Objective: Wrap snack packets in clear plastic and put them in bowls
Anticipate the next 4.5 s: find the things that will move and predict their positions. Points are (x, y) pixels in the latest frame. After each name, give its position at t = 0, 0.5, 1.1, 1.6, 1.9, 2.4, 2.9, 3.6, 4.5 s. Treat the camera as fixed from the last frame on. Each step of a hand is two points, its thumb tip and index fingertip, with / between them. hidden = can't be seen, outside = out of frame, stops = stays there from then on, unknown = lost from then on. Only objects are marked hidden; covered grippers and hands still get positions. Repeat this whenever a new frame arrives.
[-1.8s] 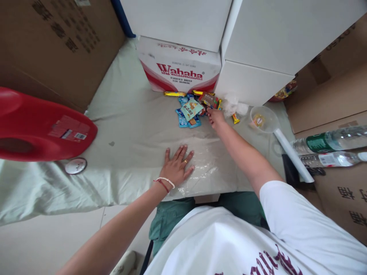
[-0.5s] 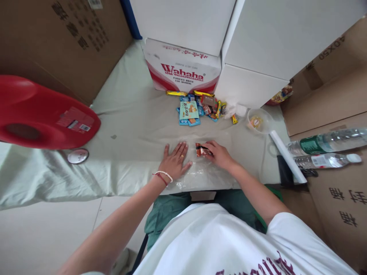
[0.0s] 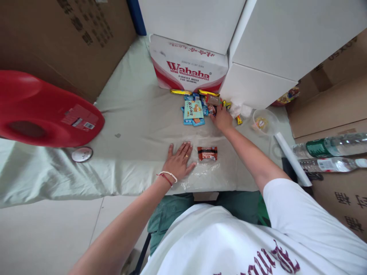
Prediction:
dark brown and orange snack packet: (208, 154) (208, 154) (208, 154) (208, 154) (208, 154) (226, 148) (234, 153) (220, 146) (208, 154)
dark brown and orange snack packet: (212, 110) (217, 119) (223, 124) stops
mint green snack packet: (194, 110) (194, 110) (192, 109) (233, 151) (230, 154) (232, 159) (230, 155) (216, 149) (206, 155)
right hand: (211, 114)/(216, 109) (216, 120)/(218, 118) (200, 115)/(194, 109) (242, 149)/(244, 154) (227, 154)/(224, 151) (226, 154)/(223, 142) (235, 162)/(230, 146) (221, 155)/(217, 143) (207, 162)/(202, 150)

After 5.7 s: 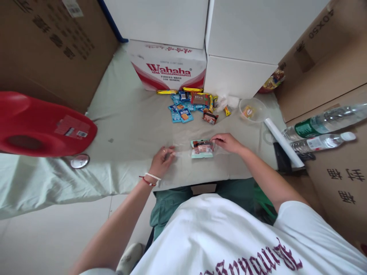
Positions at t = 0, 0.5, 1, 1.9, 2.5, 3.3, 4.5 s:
mint green snack packet: (202, 151) (202, 150) (206, 156) (204, 157) (198, 158) (203, 157) (193, 154)
clear plastic sheet: (194, 150) (196, 146) (200, 150) (199, 150) (199, 154) (208, 153) (193, 152)
left hand: (174, 153)/(176, 154) (188, 162)/(193, 158) (200, 158)/(205, 152) (198, 160)/(200, 160) (177, 159)/(179, 164) (200, 156)/(202, 154) (187, 176)/(192, 171)
right hand: (213, 141)/(209, 143) (211, 141)/(208, 138) (206, 144)/(208, 147) (203, 155)/(194, 155) (202, 159)/(194, 160) (203, 170)/(199, 167) (186, 159)/(191, 150)

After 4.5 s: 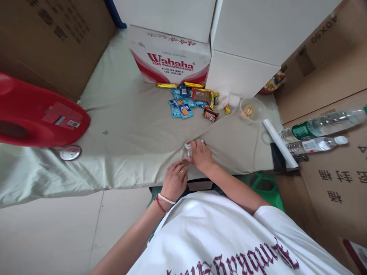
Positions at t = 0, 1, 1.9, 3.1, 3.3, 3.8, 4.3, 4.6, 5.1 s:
mint green snack packet: (192, 150) (203, 160) hidden (256, 114) stops
clear plastic sheet: (193, 149) (203, 160) hidden (256, 114) stops
clear plastic sheet: (224, 99) (224, 99) (224, 99) (224, 95) (223, 98) (216, 139) (204, 154) (203, 154) (197, 148)
left hand: (185, 172)/(191, 169) (202, 158)/(197, 152) (159, 163)/(154, 158) (164, 166)/(166, 164) (164, 166)/(166, 164) (178, 161)/(180, 166) (204, 157)/(199, 160) (200, 159)/(195, 162) (197, 161)/(196, 163)
right hand: (185, 155)/(190, 146) (211, 161)/(207, 153) unknown

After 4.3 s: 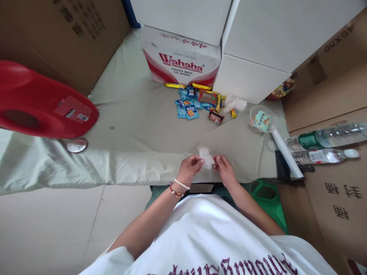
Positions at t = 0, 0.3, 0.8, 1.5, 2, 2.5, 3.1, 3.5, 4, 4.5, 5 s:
clear plastic sheet: (206, 157) (206, 157) (200, 150) (200, 154) (201, 153) (204, 155) (200, 149) (202, 148) (194, 146) (195, 146) (203, 148)
left hand: (207, 160)/(202, 163) (203, 161)/(197, 164) (200, 163)/(198, 165) (183, 155)/(177, 157) (200, 159)/(199, 160) (191, 153)/(191, 154) (178, 145)/(175, 143) (205, 153)/(203, 157) (195, 150)/(193, 156) unknown
right hand: (218, 157)/(215, 158) (212, 157)/(213, 156) (217, 152)/(210, 157) (218, 162)/(218, 163) (215, 162)/(215, 163) (219, 162)/(218, 162) (219, 167)/(214, 166) (203, 178)/(195, 178) (203, 140)/(205, 139) (218, 135)/(217, 139) (221, 137)/(220, 142)

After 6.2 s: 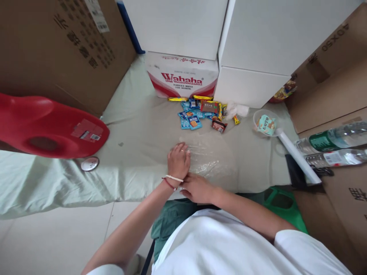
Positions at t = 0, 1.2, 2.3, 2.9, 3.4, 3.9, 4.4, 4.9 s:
clear plastic sheet: (208, 162) (198, 162) stops
brown snack packet with red ends: (210, 107) (206, 106) (202, 157) (197, 158) (211, 154) (199, 155) stops
blue snack packet: (194, 122) (194, 122) (194, 122) (194, 122) (194, 122) (194, 122) (197, 120) (196, 152)
left hand: (186, 152)/(188, 147) (190, 158)/(185, 143) (189, 156)/(184, 142) stops
right hand: (183, 187)/(178, 183) (214, 113)/(211, 107) (208, 154)/(201, 158) (199, 161)/(196, 152) (209, 160)/(206, 148) (196, 138)/(196, 136) (199, 120)/(199, 120) (200, 162)/(198, 156)

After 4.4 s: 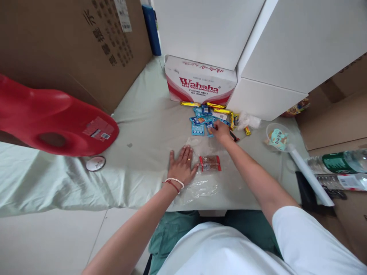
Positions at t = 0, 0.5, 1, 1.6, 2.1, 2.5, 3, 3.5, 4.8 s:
clear plastic sheet: (205, 171) (205, 171) (205, 171) (205, 171) (208, 174) (205, 163) (199, 161) (199, 160) (204, 164)
brown snack packet with red ends: (210, 163) (210, 163) (203, 163) stops
blue snack packet: (210, 128) (208, 161) (207, 163) (207, 167) (212, 165) (212, 165) (213, 162) (212, 167) (206, 164)
left hand: (198, 164)/(194, 149) (198, 164)/(195, 149) (198, 164)/(195, 149) (196, 164)/(193, 150) (179, 192)/(189, 184) (184, 166)/(183, 169) (179, 157)/(178, 160) (206, 181)/(212, 172) (191, 157)/(187, 156)
right hand: (212, 128)/(212, 128) (210, 172)/(209, 165) (207, 172)/(204, 156) (207, 176)/(202, 156) (231, 196)/(228, 188) (231, 170)/(228, 171) (217, 157)/(214, 153) (208, 159)/(206, 160) (208, 175)/(199, 168)

